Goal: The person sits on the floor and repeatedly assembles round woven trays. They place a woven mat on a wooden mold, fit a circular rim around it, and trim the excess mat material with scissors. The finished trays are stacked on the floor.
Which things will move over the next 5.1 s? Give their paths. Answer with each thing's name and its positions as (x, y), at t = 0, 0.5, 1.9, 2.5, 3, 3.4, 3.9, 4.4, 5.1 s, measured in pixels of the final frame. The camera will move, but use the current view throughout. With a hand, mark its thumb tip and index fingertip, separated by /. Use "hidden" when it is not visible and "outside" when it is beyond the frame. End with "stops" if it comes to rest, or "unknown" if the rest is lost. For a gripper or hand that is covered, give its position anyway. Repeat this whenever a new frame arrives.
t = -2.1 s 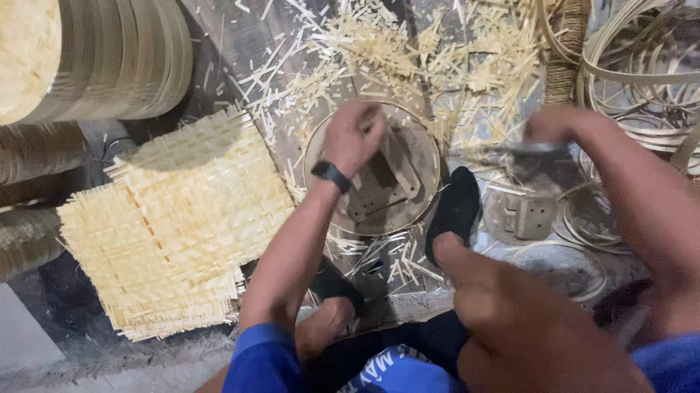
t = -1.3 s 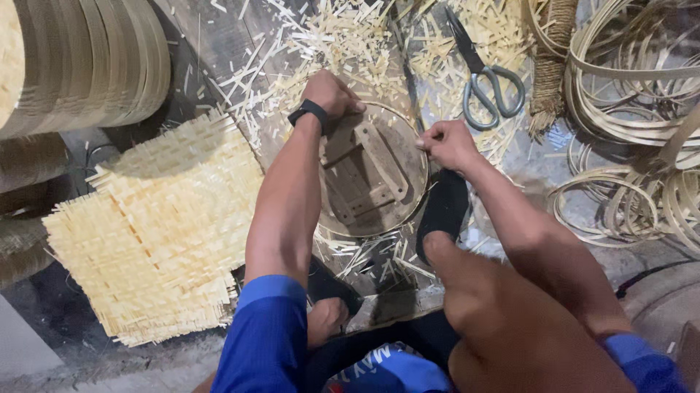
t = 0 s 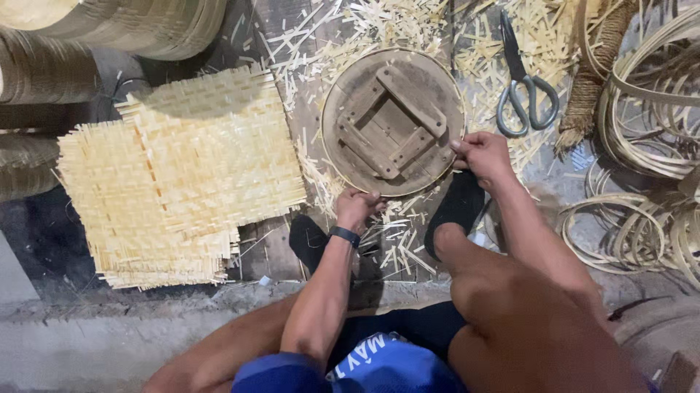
round wooden mold: (393, 121) (395, 123) (359, 121) stops
round woven tray: (393, 121) (395, 122) (379, 109) (383, 72) (131, 2) outside outside hidden hidden
square woven mat: (217, 151) (217, 151) (217, 151) (217, 151) (217, 151) (217, 151) (217, 151) (208, 142) (400, 108)
left hand: (376, 194)/(369, 192) (367, 184)/(361, 182) (295, 75)/(295, 84) (388, 167)/(403, 144) (92, 7)/outside (83, 10)/outside (100, 21)/(93, 0) (260, 209)/(249, 176) (400, 197)/(402, 167)
right hand: (455, 141)/(458, 143) (453, 129)/(466, 117) (463, 167)/(447, 169) (455, 174)/(453, 176) (448, 175)/(446, 177) (446, 174)/(446, 176) (443, 174)/(445, 176) (443, 176)/(445, 176) (449, 128)/(460, 115)

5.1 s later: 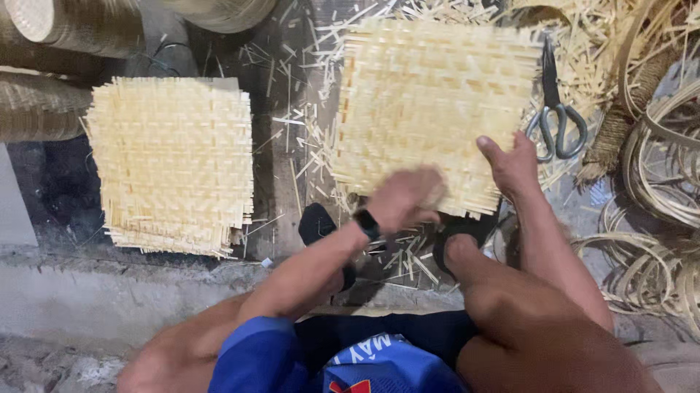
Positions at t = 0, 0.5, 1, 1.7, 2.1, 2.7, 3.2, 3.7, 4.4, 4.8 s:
square woven mat: (435, 115) (426, 115) (477, 131) (404, 114) (401, 104) (418, 127) stops
circular bamboo rim: hidden hidden hidden hidden outside outside (491, 143) (418, 135) (414, 100) (414, 87)
left hand: (421, 200)/(429, 171) (353, 129)/(343, 133) (431, 193)/(428, 191) (342, 141)/(331, 137) (340, 129)/(314, 118) (381, 86)/(359, 45) (334, 73)/(345, 103) (331, 111)/(356, 125) (284, 91)/(299, 113) (296, 105)/(308, 112)
right hand: (480, 142)/(492, 132) (442, 153)/(470, 121) (422, 165)/(428, 131) (514, 153)/(542, 125) outside outside outside (569, 92)/(544, 90) (560, 95)/(552, 61) (537, 100)/(540, 78)

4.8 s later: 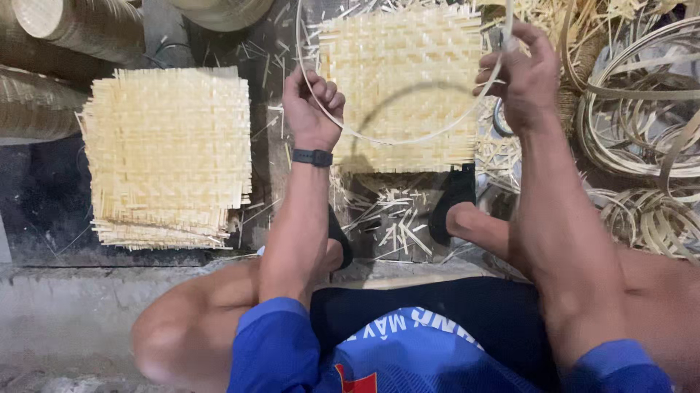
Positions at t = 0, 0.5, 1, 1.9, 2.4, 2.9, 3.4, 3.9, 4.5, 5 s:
square woven mat: (401, 87) (401, 87) (401, 87) (401, 87) (422, 80) (406, 90) (401, 99) (402, 103) (400, 110) (399, 92)
circular bamboo rim: (405, 44) (403, 101) (400, 103) (403, 101) (414, 100) (403, 108) (398, 110) (402, 110) (405, 111) (399, 93)
left hand: (298, 70)/(309, 75) (335, 104)/(329, 104) (333, 108)/(328, 102) (339, 111)/(333, 107) (391, 19)/(388, 24) (392, 20)/(386, 34) (389, 25)/(379, 39) (371, 26)/(357, 13) (330, 84)/(336, 108) (327, 96)/(324, 98)
right hand: (508, 45)/(507, 29) (471, 88)/(473, 72) (466, 91)/(471, 86) (470, 91)/(474, 90) (374, 165)/(373, 127) (417, 23)/(417, 19) (454, 39)/(449, 58) outside (342, 50)/(368, 46) (502, 134)/(518, 123)

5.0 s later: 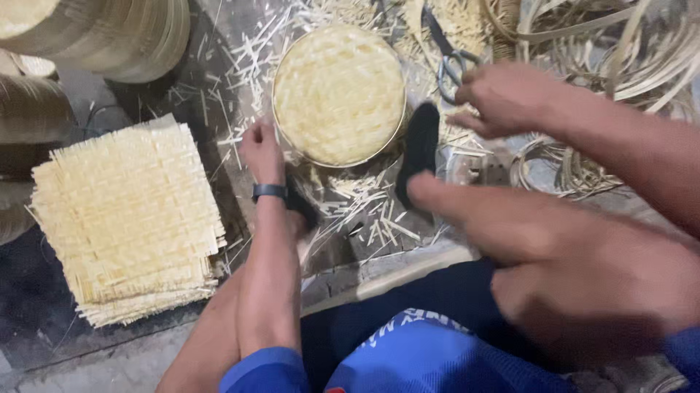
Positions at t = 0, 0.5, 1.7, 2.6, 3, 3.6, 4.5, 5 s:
metal scissors: (448, 55) (448, 55) (448, 55) (443, 45) (441, 75) (410, 67) (396, 57) (403, 50)
round wooden mold: hidden hidden (320, 110) (333, 118) (329, 109) (335, 104) (336, 102) (337, 93)
square woven mat: (339, 95) (327, 112) (320, 108) (334, 117) (330, 108) (335, 103) (336, 101) (337, 92)
circular bamboo rim: (339, 96) (327, 113) (320, 109) (334, 118) (330, 108) (335, 103) (336, 101) (337, 92)
left hand: (266, 124)/(265, 125) (257, 122)/(272, 111) (299, 139)/(278, 115) (365, 104)/(310, 86) (369, 105)/(318, 74) (371, 117)/(337, 69) (372, 125)/(349, 70) (363, 136)/(356, 77)
right hand: (450, 121)/(463, 103) (395, 60)/(383, 76) (323, 108)/(303, 82) (430, 86)/(454, 61) (447, 116)/(446, 111) (412, 92)/(428, 73) (409, 79)/(423, 69) (418, 70)/(424, 64)

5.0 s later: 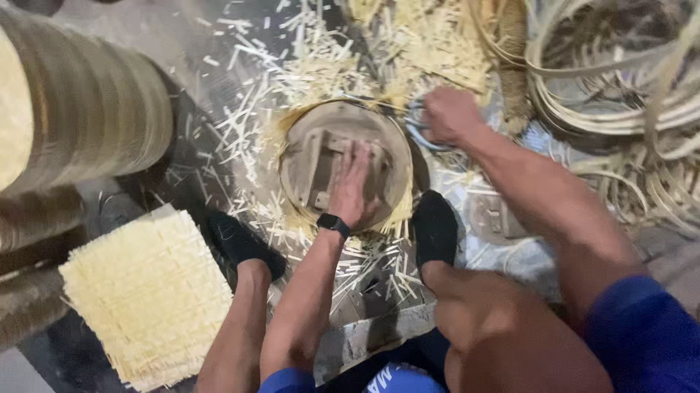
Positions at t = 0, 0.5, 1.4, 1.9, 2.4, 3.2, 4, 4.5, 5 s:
metal scissors: (409, 114) (387, 105) (396, 115) (398, 110) (390, 113) (384, 115) (377, 105) (402, 122) (390, 108)
square woven mat: (345, 164) (335, 163) (337, 173) (336, 171) (329, 174) (331, 172) (336, 165) stops
circular bamboo rim: (345, 164) (335, 163) (337, 173) (336, 171) (329, 174) (331, 172) (336, 165) stops
left hand: (375, 202)/(362, 149) (378, 155)/(328, 146) (376, 197)/(346, 157) (364, 204)/(348, 158) (367, 155)/(304, 142) (371, 186)/(341, 138) (384, 150)/(336, 145) (388, 166)/(345, 146) (391, 171)/(349, 147)
right hand: (427, 125)/(434, 117) (412, 117)/(417, 98) (416, 120)/(423, 111) (413, 122)/(426, 108) (407, 120)/(415, 108) (399, 123)/(409, 106) (400, 122)/(412, 91) (411, 135)/(430, 110) (405, 116)/(424, 105)

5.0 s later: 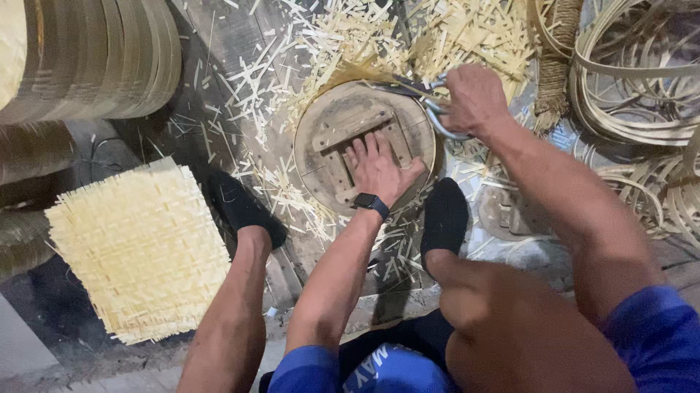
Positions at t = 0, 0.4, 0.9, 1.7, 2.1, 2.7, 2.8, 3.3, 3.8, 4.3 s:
metal scissors: (427, 96) (419, 86) (427, 86) (436, 94) (490, 77) (488, 82) stops
circular bamboo rim: (364, 148) (365, 148) (369, 151) (364, 156) (361, 158) (366, 159) (366, 160) (357, 161) (368, 132) (369, 139)
left hand: (418, 165)/(377, 133) (415, 183)/(384, 139) (403, 200)/(391, 150) (374, 207)/(386, 169) (397, 134)/(384, 108) (379, 91)/(372, 90) (379, 90)/(370, 89) (297, 137)/(291, 142) (339, 197)/(334, 201) (359, 202)/(354, 208)
right hand: (441, 107)/(463, 98) (440, 101)/(459, 90) (440, 105)/(463, 77) (452, 105)/(464, 92) (491, 108)/(526, 69) (420, 145)/(426, 143) (420, 144)/(425, 143) (422, 168)/(428, 164) (433, 155)/(440, 149) (431, 156)/(443, 141)

